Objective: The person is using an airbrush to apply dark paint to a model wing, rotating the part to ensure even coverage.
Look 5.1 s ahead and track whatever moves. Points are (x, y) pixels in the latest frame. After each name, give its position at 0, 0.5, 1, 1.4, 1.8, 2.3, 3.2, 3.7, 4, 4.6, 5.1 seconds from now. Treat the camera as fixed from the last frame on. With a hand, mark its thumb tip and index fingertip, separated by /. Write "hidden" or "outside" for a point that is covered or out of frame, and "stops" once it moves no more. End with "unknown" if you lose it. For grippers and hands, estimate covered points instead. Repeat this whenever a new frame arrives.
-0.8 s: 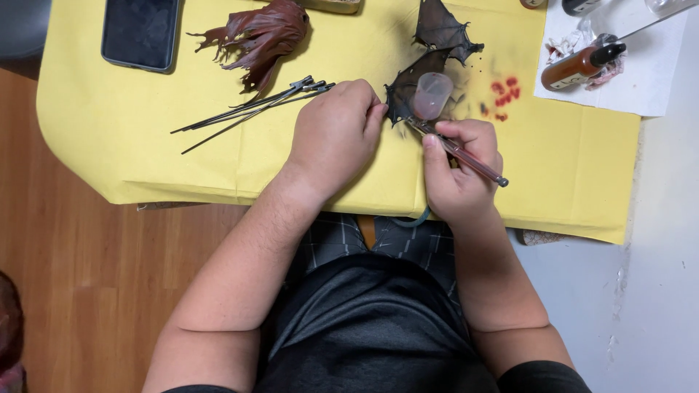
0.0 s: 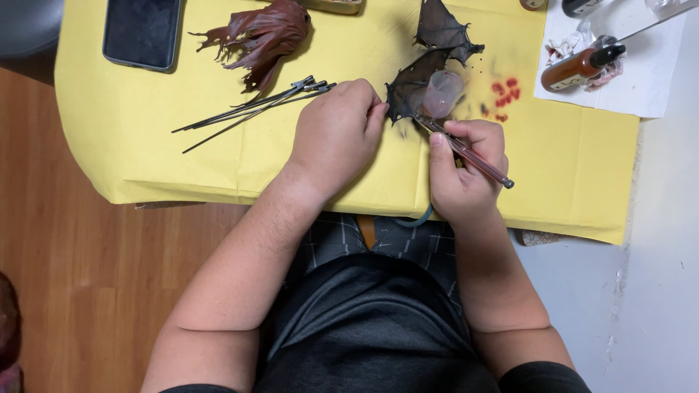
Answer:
airbrush with clear paint cup: (457, 146) (456, 148) (458, 149) (473, 154) (497, 181) (458, 150) (459, 142) (444, 143) (442, 143) (444, 150) (442, 155)
dark bat-like model wing: (413, 86) (412, 86) (413, 86) (415, 84) (412, 63) stops
left hand: (381, 105)/(370, 114) (381, 105)/(370, 114) (381, 104)/(370, 113) (379, 103)/(370, 113) (366, 91)/(365, 97) (370, 98)/(367, 102) (371, 100)/(371, 104) stops
right hand: (445, 131)/(453, 127) (445, 133)/(453, 131) (446, 132)/(453, 132) (455, 138)/(472, 129) (485, 166)/(504, 159) (448, 135)/(457, 123) (445, 123)/(455, 110) (430, 127)/(439, 119) (428, 128)/(440, 121) (429, 137)/(442, 131) (428, 140)/(440, 134)

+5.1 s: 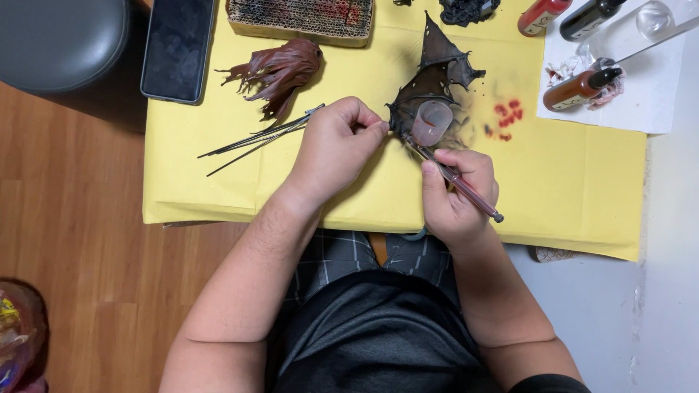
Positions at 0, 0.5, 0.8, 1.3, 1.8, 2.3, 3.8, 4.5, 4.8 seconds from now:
airbrush with clear paint cup: (448, 175) (448, 168) (448, 168) (500, 193) (520, 186) (454, 167) (459, 172) (452, 173) (491, 175)
right hand: (434, 161)/(446, 155) (435, 155)/(447, 151) (436, 156)/(448, 153) (486, 178)/(499, 169) (503, 172)/(517, 162) (441, 152)/(447, 145) (448, 157)/(457, 152) (441, 160)/(449, 155) (471, 157)/(484, 148)

